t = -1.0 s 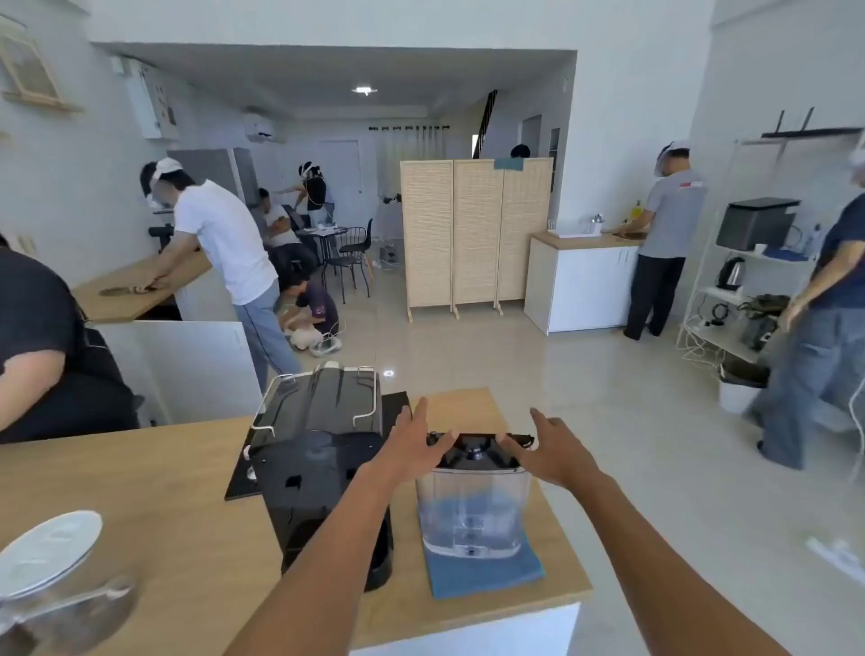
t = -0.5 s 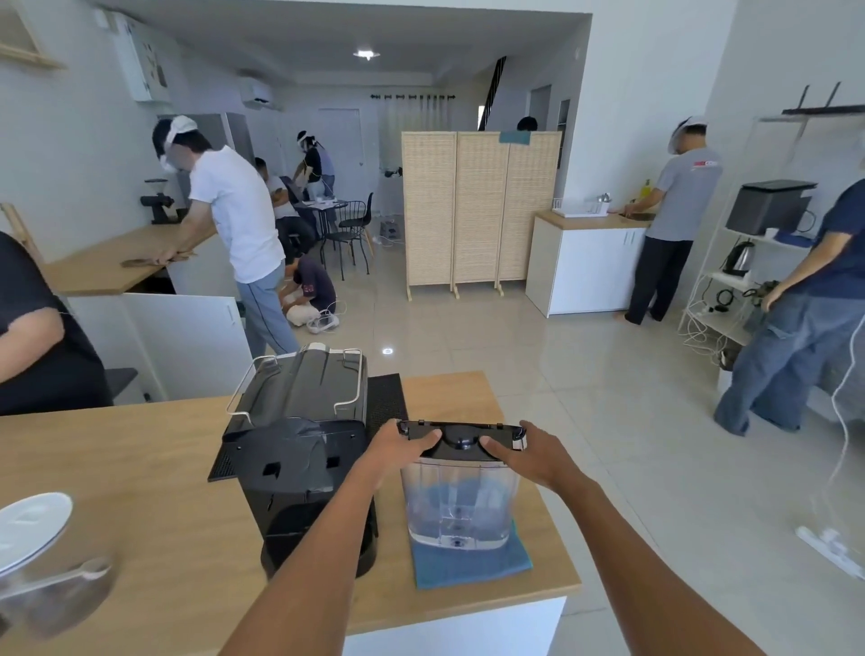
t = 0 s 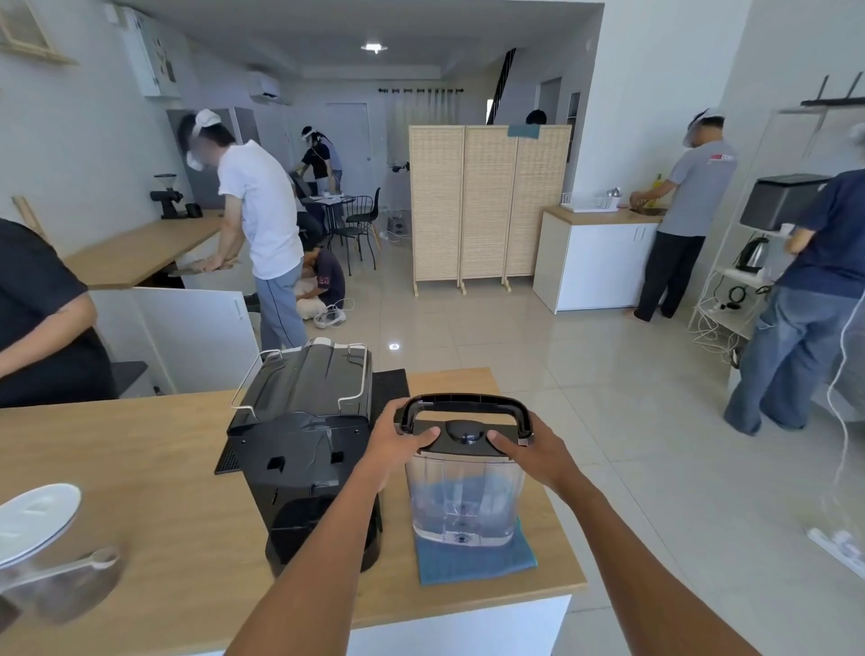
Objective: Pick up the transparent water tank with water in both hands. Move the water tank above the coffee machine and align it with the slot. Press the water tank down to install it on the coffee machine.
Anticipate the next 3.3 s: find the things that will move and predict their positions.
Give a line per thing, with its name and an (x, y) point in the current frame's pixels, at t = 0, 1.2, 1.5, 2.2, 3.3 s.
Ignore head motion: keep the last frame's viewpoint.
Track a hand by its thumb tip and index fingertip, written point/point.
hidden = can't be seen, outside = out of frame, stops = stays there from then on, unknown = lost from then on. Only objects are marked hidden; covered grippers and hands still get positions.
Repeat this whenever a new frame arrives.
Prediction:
transparent water tank with black lid: (465, 483) (463, 483) (465, 483) (337, 477) (278, 474)
left hand: (438, 432)/(417, 404) (456, 461)/(430, 408) (450, 467)/(426, 410) (320, 472)/(277, 409) (272, 477)/(241, 418)
right hand: (489, 434)/(503, 413) (479, 479)/(503, 412) (481, 481)/(502, 414) (370, 478)/(404, 389) (310, 471)/(347, 404)

